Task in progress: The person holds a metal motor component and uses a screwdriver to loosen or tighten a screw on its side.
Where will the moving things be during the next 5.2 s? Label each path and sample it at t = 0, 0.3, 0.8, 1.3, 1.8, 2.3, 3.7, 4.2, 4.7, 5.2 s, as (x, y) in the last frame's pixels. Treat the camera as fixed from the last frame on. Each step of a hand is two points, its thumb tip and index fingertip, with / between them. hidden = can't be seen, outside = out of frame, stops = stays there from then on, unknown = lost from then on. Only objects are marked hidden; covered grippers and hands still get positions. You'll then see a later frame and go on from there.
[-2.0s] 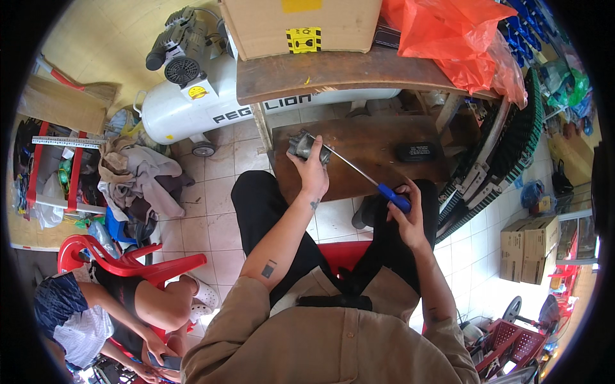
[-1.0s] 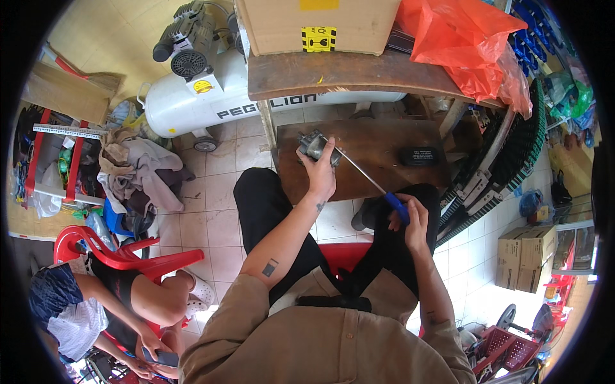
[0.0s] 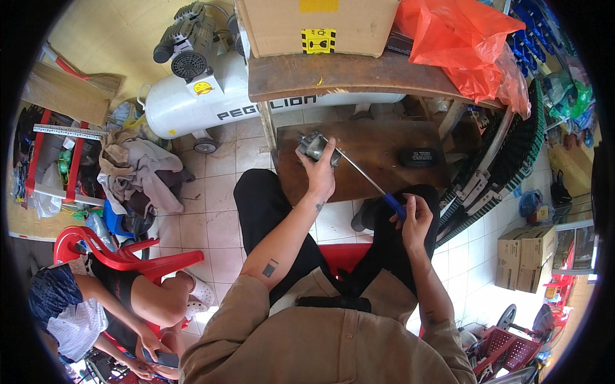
grey metal motor component: (316, 147) (315, 148) (313, 146) (315, 147) (315, 145) (317, 145) (330, 142) (325, 143) (330, 145) (337, 159)
blue-handled screwdriver: (382, 192) (380, 194) (379, 190) (380, 193) (378, 199) (384, 197) (357, 169) stops
left hand: (332, 142)/(311, 141) (332, 141)/(311, 142) (327, 139)/(307, 139) (326, 138)/(308, 140) (328, 138)/(311, 137) (331, 140)/(313, 137) (308, 128)/(330, 130) (303, 129)/(328, 128) (309, 128)/(332, 129) (318, 144)/(340, 142)
right hand: (419, 197)/(401, 196) (419, 198)/(394, 204) (392, 209)/(396, 201) (389, 209)/(390, 201) (388, 210)/(382, 210) (389, 209)/(390, 204) (366, 167)/(374, 157) (377, 160)/(378, 153) (381, 165)/(382, 161) (370, 157)/(371, 154)

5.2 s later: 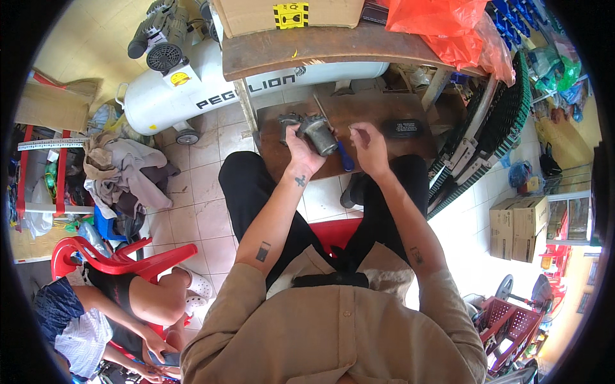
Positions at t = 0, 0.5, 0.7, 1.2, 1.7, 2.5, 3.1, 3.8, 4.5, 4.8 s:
left hand: (298, 121)/(320, 118) (295, 125)/(321, 122) (295, 117)/(324, 122) (298, 119)/(316, 123) (305, 131)/(324, 131) (307, 130)/(326, 131) (310, 129)/(328, 129) (311, 129)/(328, 128) (308, 130)/(325, 129) (307, 130)/(323, 129)
right hand: (352, 131)/(353, 127) (342, 134)/(341, 131) (342, 133)/(341, 132) (338, 136)/(335, 133) (337, 138)/(338, 134) (336, 138)/(338, 136) (338, 135)/(342, 134) stops

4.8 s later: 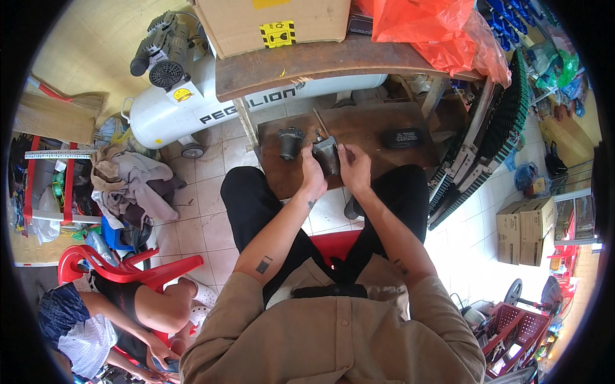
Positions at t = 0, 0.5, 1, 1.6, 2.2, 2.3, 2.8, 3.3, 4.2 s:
grey metal motor component: (326, 156) (325, 156) (325, 156) (326, 156) (324, 157) (322, 155) (316, 143) (300, 139) (303, 139)
blue-handled screwdriver: (323, 125) (323, 125) (323, 125) (323, 125) (323, 125) (336, 153) (356, 171) (346, 178) (343, 179)
left hand: (307, 144)/(323, 142) (307, 144)/(324, 142) (308, 144)/(325, 142) (309, 144)/(325, 143) (304, 145)/(320, 141) (306, 140)/(321, 139) (301, 125)/(317, 128) (281, 124)/(298, 127) (285, 124)/(300, 127)
right hand: (339, 149)/(343, 149) (339, 149)/(343, 149) (339, 146)/(342, 148) (338, 148)/(341, 146) (344, 156)/(354, 148) (340, 166)/(352, 156) (381, 188)/(384, 187) (371, 198)/(375, 191) (370, 198)/(375, 189)

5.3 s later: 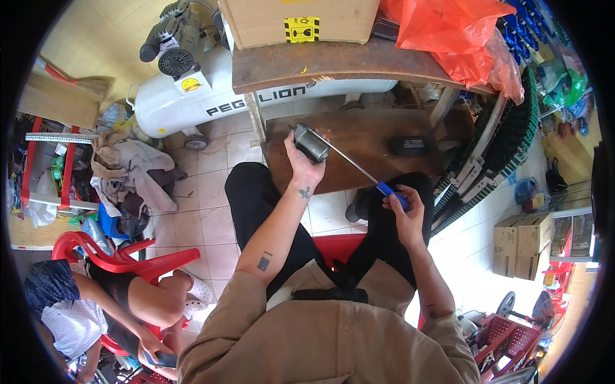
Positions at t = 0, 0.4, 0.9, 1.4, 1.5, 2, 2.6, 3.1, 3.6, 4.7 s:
right hand: (394, 194)/(397, 184) (404, 189)/(408, 177) (419, 185)/(412, 178) (422, 196)/(405, 206) (423, 193)/(406, 203) (408, 188)/(396, 185) (403, 195)/(404, 175) (393, 197)/(391, 189) (394, 194)/(392, 186) (403, 191)/(397, 177)

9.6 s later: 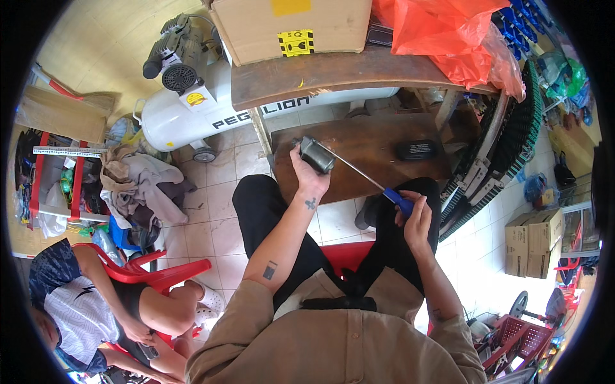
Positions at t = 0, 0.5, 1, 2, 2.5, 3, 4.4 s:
right hand: (418, 196)/(403, 191) (410, 194)/(408, 182) (418, 195)/(413, 180) (418, 194)/(405, 197) (400, 204)/(398, 194) (408, 194)/(410, 181) (403, 197)/(406, 181)

